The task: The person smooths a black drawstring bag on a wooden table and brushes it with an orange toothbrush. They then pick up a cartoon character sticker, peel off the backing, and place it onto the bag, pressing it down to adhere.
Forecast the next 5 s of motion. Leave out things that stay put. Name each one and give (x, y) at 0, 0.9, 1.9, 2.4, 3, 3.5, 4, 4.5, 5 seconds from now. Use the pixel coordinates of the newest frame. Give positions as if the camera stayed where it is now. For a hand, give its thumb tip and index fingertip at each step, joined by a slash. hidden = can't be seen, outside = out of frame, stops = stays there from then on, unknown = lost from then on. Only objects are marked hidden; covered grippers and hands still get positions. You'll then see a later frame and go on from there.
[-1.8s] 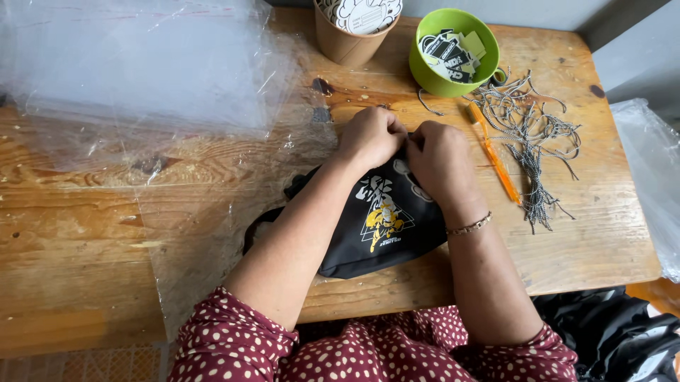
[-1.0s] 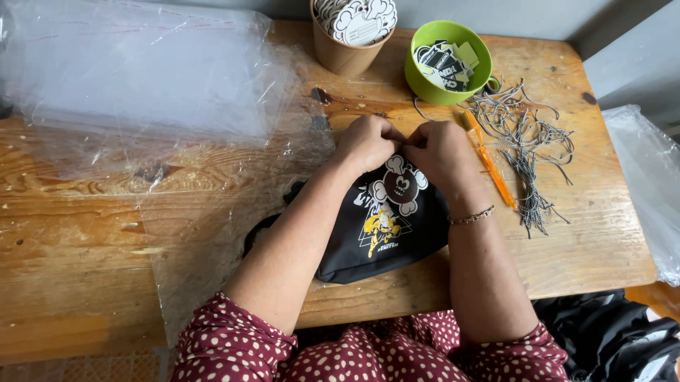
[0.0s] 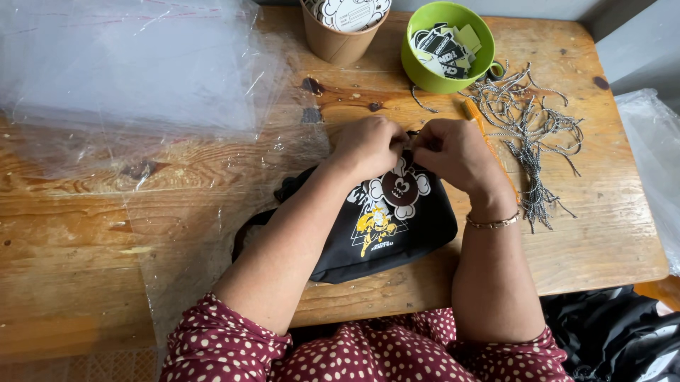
right hand: (413, 156)/(415, 150) (407, 145)/(405, 137) stops

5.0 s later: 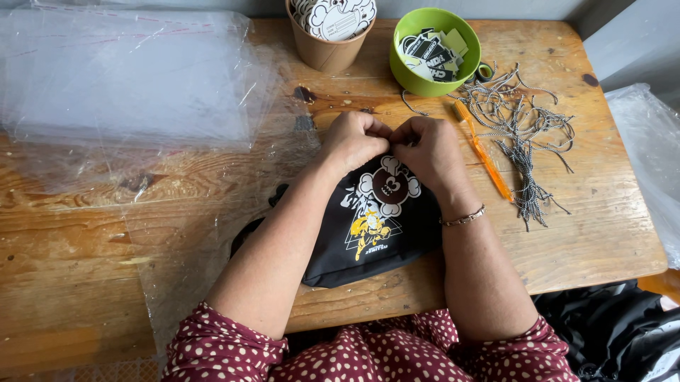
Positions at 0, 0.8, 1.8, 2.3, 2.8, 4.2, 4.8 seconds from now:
left hand: (388, 147)/(393, 134) (386, 146)/(392, 134) (388, 141)/(391, 131) (391, 143)/(392, 134) (379, 146)/(385, 130) (374, 148)/(381, 129) (384, 149)/(376, 128)
right hand: (396, 150)/(392, 140) (393, 150)/(390, 139) (391, 151)/(391, 144) (390, 151)/(393, 146) (386, 154)/(391, 148) (386, 156)/(389, 153) (388, 159)/(391, 154)

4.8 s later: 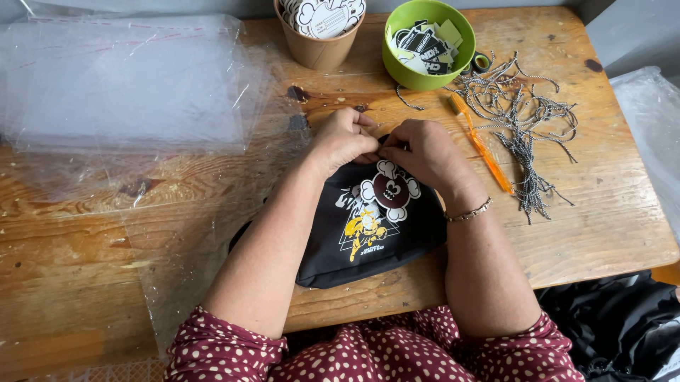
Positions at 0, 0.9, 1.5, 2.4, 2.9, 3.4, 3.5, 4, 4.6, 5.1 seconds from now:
left hand: (379, 146)/(371, 125) (384, 149)/(388, 134) (384, 145)/(388, 134) (389, 146)/(389, 138) (387, 152)/(390, 143) (391, 151)/(389, 135) (392, 152)/(392, 135) (389, 150)/(389, 135) (384, 151)/(391, 131) (385, 148)/(385, 126)
right hand: (383, 156)/(386, 151) (387, 145)/(387, 142) (388, 140)/(392, 142) (387, 156)/(387, 147) (393, 151)/(389, 145) stops

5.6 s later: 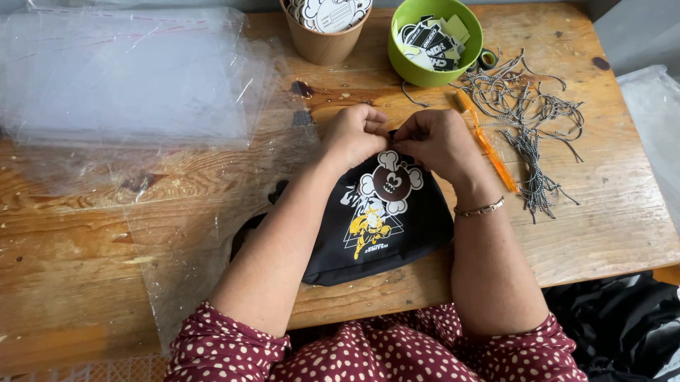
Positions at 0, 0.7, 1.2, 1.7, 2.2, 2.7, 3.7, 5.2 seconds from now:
left hand: (387, 145)/(389, 122) (383, 155)/(389, 154) (385, 150)/(391, 150) (392, 155)/(399, 148) (393, 144)/(391, 141) (383, 142)/(387, 142) (380, 143)/(390, 136) (378, 149)/(391, 134)

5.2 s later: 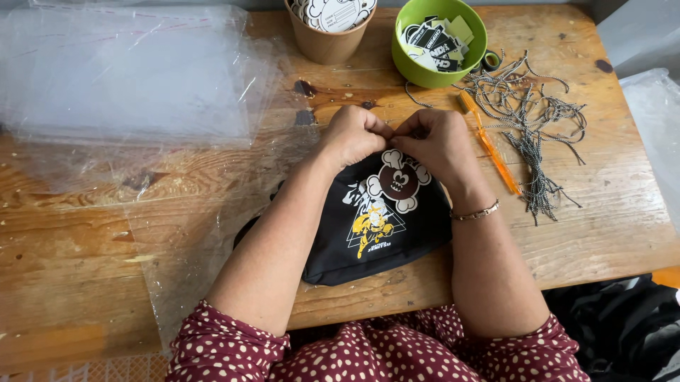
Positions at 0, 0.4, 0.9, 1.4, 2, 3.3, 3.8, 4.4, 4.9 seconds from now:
left hand: (381, 149)/(394, 134) (384, 144)/(398, 124) (383, 143)/(397, 139) (387, 124)/(390, 129) (398, 133)/(399, 135) (393, 119)/(399, 113) (396, 129)/(396, 120) (403, 129)/(401, 126) (392, 143)/(400, 128)
right hand: (394, 144)/(398, 135) (394, 146)/(397, 138) (394, 145)/(397, 137) (404, 138)/(397, 142) (409, 127)/(402, 107) (399, 124)/(397, 130) (404, 123)/(401, 131) (408, 123)/(404, 129) (404, 141)/(401, 131)

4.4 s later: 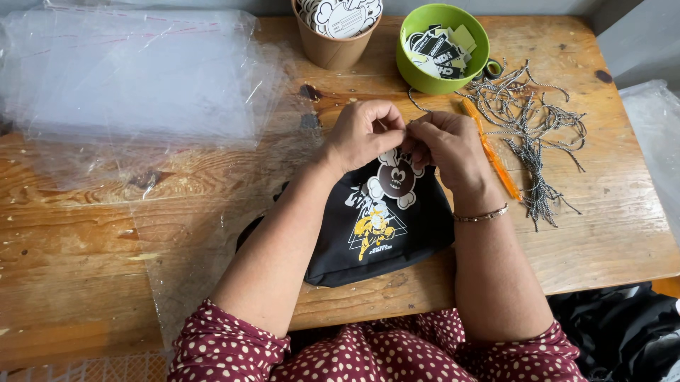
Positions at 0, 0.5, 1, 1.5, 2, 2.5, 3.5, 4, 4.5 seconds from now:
left hand: (407, 134)/(405, 130) (395, 147)/(403, 133) (394, 136)/(405, 129) (399, 135)/(403, 135) (401, 137)/(405, 139) (399, 133)/(402, 137) (395, 132)/(399, 121) (393, 136)/(399, 124) (392, 134)/(397, 116)
right hand: (411, 128)/(408, 134) (408, 145)/(405, 136) (413, 138)/(406, 132) (409, 137)/(405, 130) (407, 138)/(404, 131) (403, 145)/(405, 136) (400, 134)/(402, 132) (398, 142)/(394, 137) (395, 144)/(394, 140)

